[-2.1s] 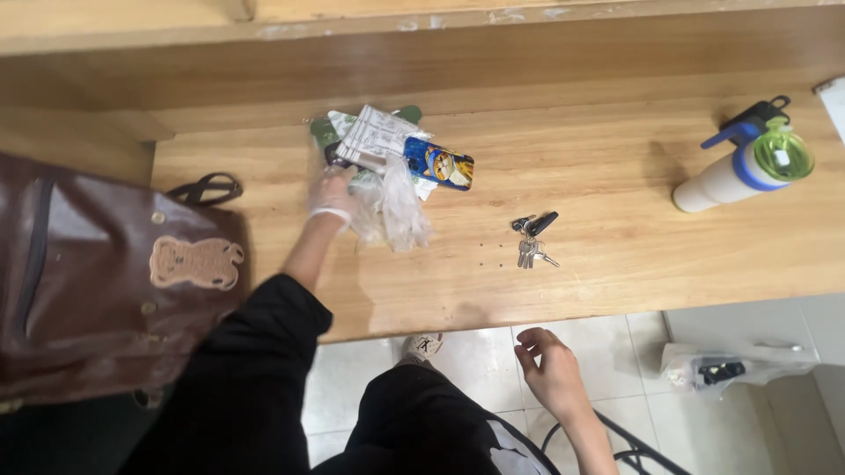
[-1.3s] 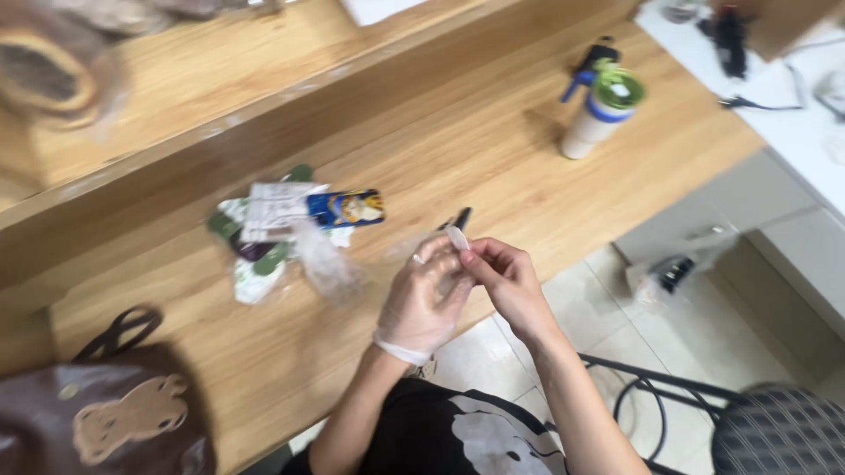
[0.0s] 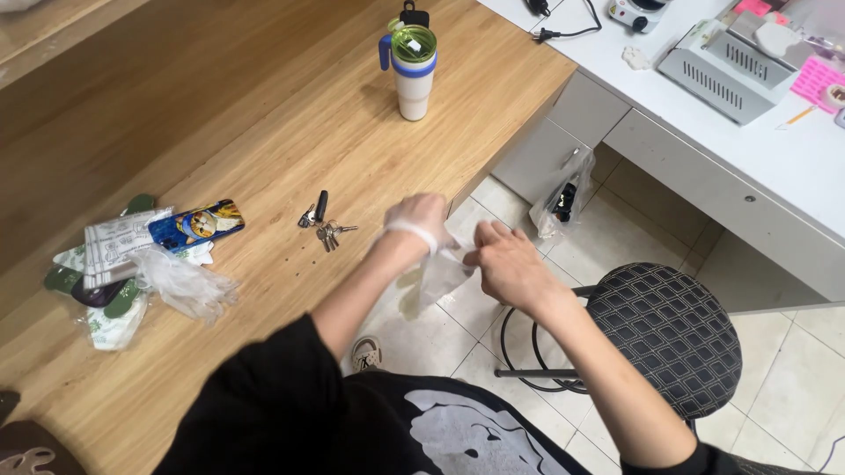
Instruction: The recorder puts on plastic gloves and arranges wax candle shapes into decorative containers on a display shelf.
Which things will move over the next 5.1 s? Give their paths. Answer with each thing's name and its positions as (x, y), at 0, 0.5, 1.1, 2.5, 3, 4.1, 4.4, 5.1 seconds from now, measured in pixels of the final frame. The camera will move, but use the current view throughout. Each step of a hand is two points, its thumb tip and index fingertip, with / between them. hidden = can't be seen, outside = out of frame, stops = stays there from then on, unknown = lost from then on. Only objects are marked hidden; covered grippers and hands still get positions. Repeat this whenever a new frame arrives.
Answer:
left hand: (452, 245)/(440, 227) (458, 211)/(444, 215) (424, 209)/(429, 212) (459, 235)/(450, 236) (464, 228)/(469, 230) (457, 254)/(461, 256) (439, 216)/(433, 222) (485, 275)/(481, 264)
right hand: (489, 260)/(474, 273) (484, 241)/(475, 243) (458, 262)/(455, 263) (456, 277)/(454, 280) (480, 215)/(464, 219) (545, 202)/(488, 198) (512, 225)/(470, 230) (509, 228)/(471, 219)

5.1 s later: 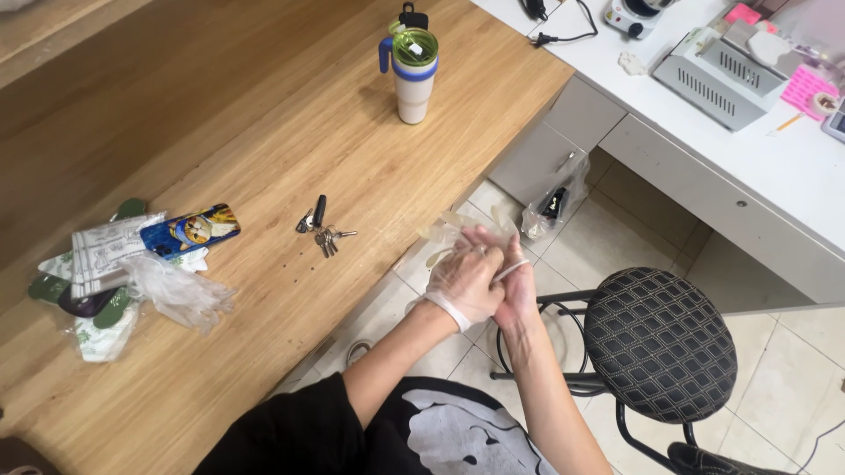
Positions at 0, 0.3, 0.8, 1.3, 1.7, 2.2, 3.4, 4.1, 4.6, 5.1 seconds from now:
left hand: (494, 284)/(491, 272) (493, 283)/(486, 287) (516, 301)/(511, 306) (563, 338)/(558, 341) (538, 265)/(533, 259) (559, 167)/(561, 168) (754, 29)/(757, 27) outside outside (745, 4)/outside
right hand: (519, 236)/(480, 226) (509, 227)/(481, 223) (572, 253)/(544, 234) (606, 272)/(559, 253) (536, 227)/(502, 236) (525, 182)/(515, 195) outside outside outside outside

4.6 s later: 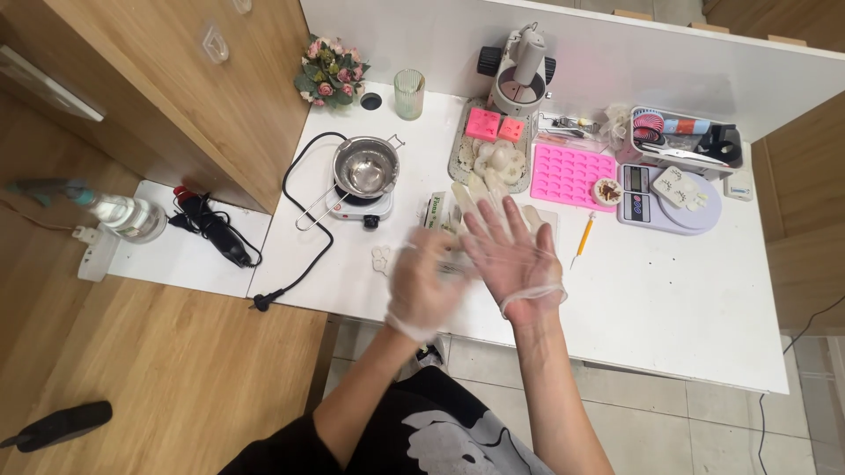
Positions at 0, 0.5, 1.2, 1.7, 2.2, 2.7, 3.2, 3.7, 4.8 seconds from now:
left hand: (488, 264)/(456, 248) (447, 253)/(446, 224) (428, 206)/(440, 189) (456, 246)/(444, 252) (441, 252)/(437, 258) (434, 250)/(434, 259) (448, 279)/(439, 286) (455, 277)/(438, 279) (596, 278)/(572, 290)
right hand: (548, 222)/(507, 197) (508, 206)/(482, 188) (424, 191)/(425, 172) (444, 193)/(394, 198) (469, 190)/(424, 159) (498, 183)/(462, 151) (520, 199)/(481, 162) (503, 191)/(468, 167) (569, 175)/(576, 179)

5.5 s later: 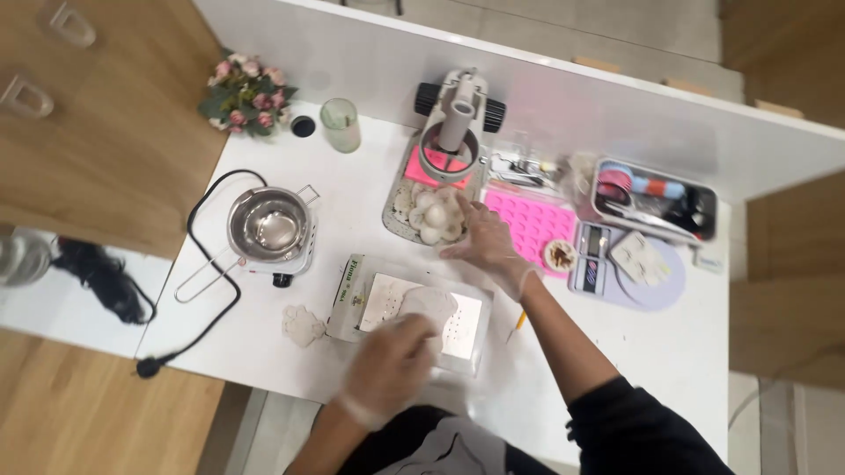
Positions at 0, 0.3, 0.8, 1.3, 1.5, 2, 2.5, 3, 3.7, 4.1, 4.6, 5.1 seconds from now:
small white egg-shaped silicone mold: (437, 214) (437, 214) (437, 214) (437, 214) (437, 214) (435, 217) (430, 231) (415, 238) (396, 247) (397, 262) stops
left hand: (427, 347)/(433, 339) (439, 323)/(438, 299) (526, 287)/(515, 295) (505, 303)/(489, 314) (502, 312)/(486, 321) (400, 288)/(397, 291) (412, 207)/(418, 206) (409, 233)/(417, 210) (403, 270)/(406, 225) (395, 281)/(411, 243) (385, 286)/(415, 261) (378, 280)/(403, 253)
right hand: (444, 258)/(460, 191) (456, 226)/(468, 201) (517, 242)/(475, 220) (518, 254)/(470, 227) (492, 259)/(490, 224) (429, 235)/(439, 203) (417, 250)/(430, 210) (411, 249)/(424, 243) (415, 265)/(411, 243) (411, 272)/(397, 248) (411, 276)/(405, 272) (416, 261)/(410, 268)

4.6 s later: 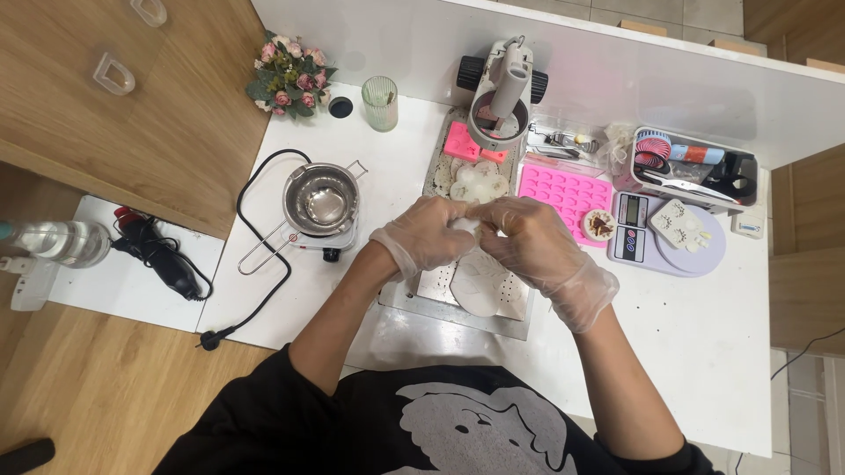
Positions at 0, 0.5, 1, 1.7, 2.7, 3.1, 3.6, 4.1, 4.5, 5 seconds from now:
small white egg-shaped silicone mold: (466, 226) (461, 221) (455, 226) (450, 224) (445, 229) (445, 230) (436, 235) (427, 241) (435, 236) (434, 250)
left hand: (460, 240)/(481, 219) (453, 234)/(471, 211) (446, 233)/(463, 213) (448, 234)/(450, 214) (444, 245)/(454, 213) (432, 240)/(455, 212) (414, 233)/(441, 219) (414, 257)/(434, 233) (420, 248)/(435, 214) (431, 262)/(438, 232)
right hand: (484, 230)/(477, 227) (483, 219)/(478, 225) (475, 221)/(473, 231) (465, 232)/(460, 222) (458, 230)/(463, 236) (466, 228)/(466, 237) (458, 237)/(455, 244) (448, 246)/(446, 253) (455, 251)/(443, 213) (449, 259)/(451, 244)

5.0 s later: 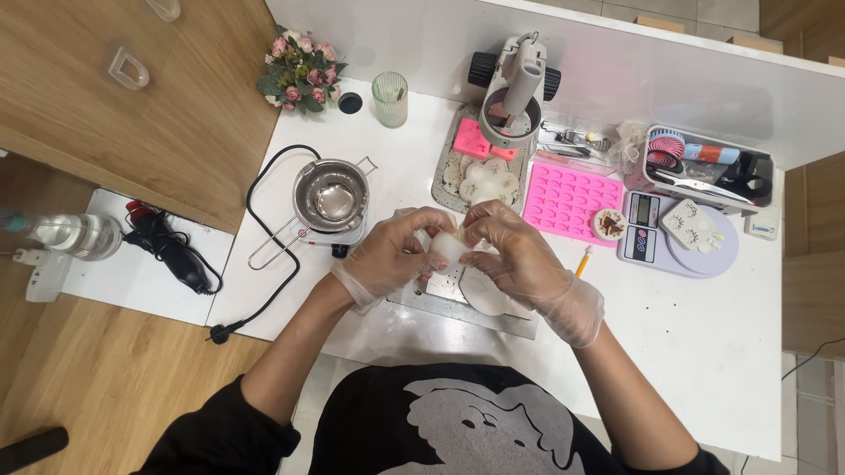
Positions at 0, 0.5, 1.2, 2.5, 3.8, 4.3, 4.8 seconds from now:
small white egg-shaped silicone mold: (448, 249) (463, 267) (488, 212) (452, 432) (451, 443) (448, 441) (448, 451)
left hand: (445, 261)/(452, 231) (473, 261)/(478, 259) (490, 219)/(479, 220) (441, 448)/(433, 426) (436, 459)/(436, 441) (433, 451)/(432, 439) (425, 464)/(417, 453)
right hand: (462, 258)/(464, 244) (476, 265)/(482, 266) (482, 237)/(483, 197) (468, 452)/(471, 431) (469, 454)/(481, 448) (466, 455)/(477, 441) (472, 474)/(475, 453)

